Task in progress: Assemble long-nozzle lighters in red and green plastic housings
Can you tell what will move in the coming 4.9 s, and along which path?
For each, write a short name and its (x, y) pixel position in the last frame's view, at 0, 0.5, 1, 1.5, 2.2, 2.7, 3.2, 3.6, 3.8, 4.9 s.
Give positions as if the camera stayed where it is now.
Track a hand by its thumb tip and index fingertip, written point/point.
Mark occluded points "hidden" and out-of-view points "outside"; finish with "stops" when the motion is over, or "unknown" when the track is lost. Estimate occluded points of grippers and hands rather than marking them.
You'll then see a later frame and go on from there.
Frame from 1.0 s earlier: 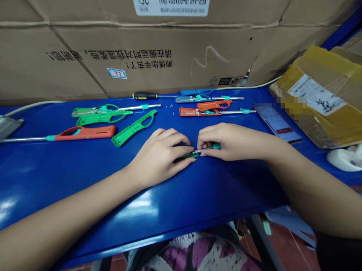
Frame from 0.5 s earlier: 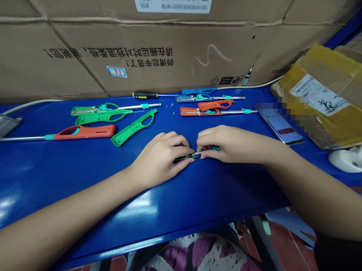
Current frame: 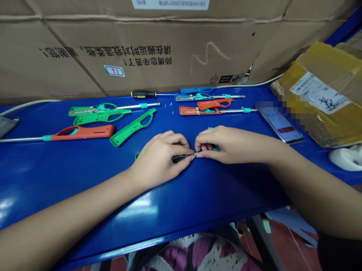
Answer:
open green lighter housing with gas tank: (176, 159) (175, 158) (175, 157) (160, 157) (169, 161) (174, 160) (173, 163) (174, 161) stops
metal nozzle tube with teal collar: (215, 149) (209, 151) (213, 150) (208, 150) (216, 153) (216, 153) (221, 150) (220, 150) (221, 147) (217, 136)
small black piezo igniter with wires: hidden hidden hidden (166, 168) (166, 168) (173, 170) (173, 169) (171, 162) (172, 158) (172, 155)
left hand: (192, 157)/(196, 156) (192, 157)/(195, 156) (190, 158)/(196, 149) (163, 171)/(167, 145) (171, 173)/(173, 159) (172, 172)/(177, 166) (175, 173)/(176, 165) (172, 167)/(176, 161) (170, 163)/(173, 156) (167, 160)/(174, 156)
right hand: (201, 153)/(200, 156) (198, 155)/(202, 156) (201, 151)/(197, 147) (191, 152)/(196, 154) (205, 138)/(207, 140) (200, 144)/(200, 140) (187, 158)/(186, 163) (186, 153)/(187, 157) (186, 151)/(188, 154) (199, 143)/(199, 146)

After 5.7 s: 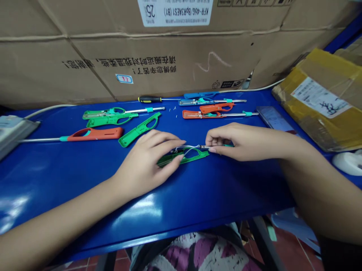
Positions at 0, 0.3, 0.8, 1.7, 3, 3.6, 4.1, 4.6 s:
open green lighter housing with gas tank: (178, 157) (183, 157) (183, 158) (175, 160) (183, 158) (184, 160) stops
metal nozzle tube with teal collar: (225, 145) (224, 143) (223, 145) (223, 150) (223, 150) (222, 150) stops
left hand: (182, 156)/(188, 144) (200, 154)/(201, 151) (197, 158)/(198, 153) (172, 150)/(179, 149) (201, 158)/(199, 155) (199, 157)/(200, 157) stops
right hand: (214, 151)/(213, 153) (213, 150)/(211, 150) (211, 151)/(210, 156) (213, 156)/(215, 158) (210, 156)/(209, 161) stops

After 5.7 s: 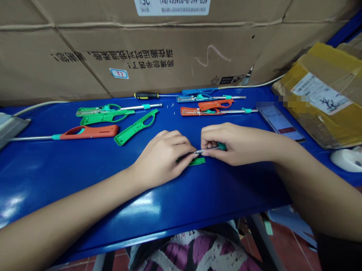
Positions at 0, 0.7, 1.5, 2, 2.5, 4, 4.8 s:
open green lighter housing with gas tank: (181, 160) (175, 160) (175, 157) (174, 156) (172, 159) (169, 157) (169, 157)
metal nozzle tube with teal collar: (221, 147) (214, 153) (218, 152) (225, 153) (221, 161) (216, 163) (211, 154)
left hand: (197, 156)/(196, 155) (177, 165)/(181, 147) (179, 162)/(179, 152) (178, 158)/(181, 144) (181, 159)/(184, 153) (178, 155)/(182, 153) (173, 156)/(175, 148)
right hand: (208, 153)/(211, 155) (206, 151)/(217, 158) (197, 147)/(207, 159) (195, 147)/(206, 157) (191, 157)/(196, 166) (184, 150)/(190, 162) (192, 154)/(200, 162)

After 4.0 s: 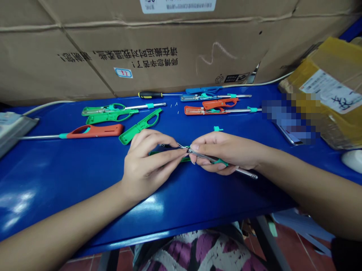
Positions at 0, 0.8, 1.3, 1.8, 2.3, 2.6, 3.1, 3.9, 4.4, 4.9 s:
metal nozzle tube with teal collar: (222, 163) (217, 154) (222, 150) (221, 148) (220, 146) (220, 146) (223, 145) hidden hidden hidden
left hand: (183, 154)/(187, 152) (177, 156)/(180, 147) (179, 161)/(186, 141) (179, 159)/(185, 143) (179, 159)/(185, 145) (179, 159)/(185, 146) (178, 156)/(185, 142) (179, 157)/(184, 143) (178, 154)/(182, 147) (179, 156)/(182, 147)
right hand: (189, 150)/(195, 162) (197, 154)/(205, 161) (207, 159)/(212, 155) (204, 157)/(211, 155) (205, 158)/(212, 157) (205, 157)/(213, 156) (205, 152)/(205, 146) (188, 151)/(188, 152) (190, 150)/(192, 152) (190, 149)/(191, 151)

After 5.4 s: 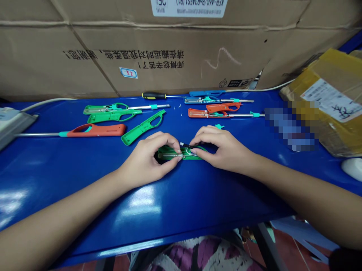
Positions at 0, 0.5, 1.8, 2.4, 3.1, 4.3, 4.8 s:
open green lighter housing with gas tank: (178, 154) (178, 154) (185, 156) (187, 155) (181, 156) (184, 153) (185, 153)
small black piezo igniter with wires: (186, 146) (185, 146) (187, 149) (187, 149) (189, 150) (193, 148) (194, 146)
left hand: (180, 156)/(180, 153) (182, 155)/(185, 143) (180, 161)/(186, 158) (177, 162)/(189, 159) (181, 163)/(187, 155) (181, 157)/(188, 152) (181, 157)/(189, 152)
right hand: (193, 151)/(190, 149) (194, 149)/(187, 149) (194, 150)/(189, 152) (194, 151)/(189, 151) (196, 150)/(191, 151) (201, 147)/(196, 150) (205, 145)/(199, 150)

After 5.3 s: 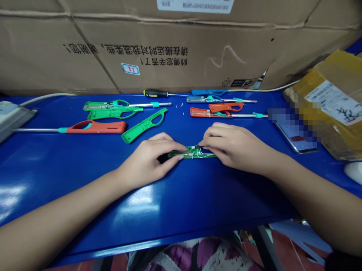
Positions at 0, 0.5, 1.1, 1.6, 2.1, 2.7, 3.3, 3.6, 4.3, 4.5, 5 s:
right hand: (208, 145)/(202, 149) (210, 146)/(206, 152) (210, 147)/(205, 151) (206, 146)/(201, 148) (206, 145)/(202, 148) (207, 145)/(203, 148) (204, 147)/(203, 149) (204, 146)/(204, 148) (202, 145)/(201, 148) stops

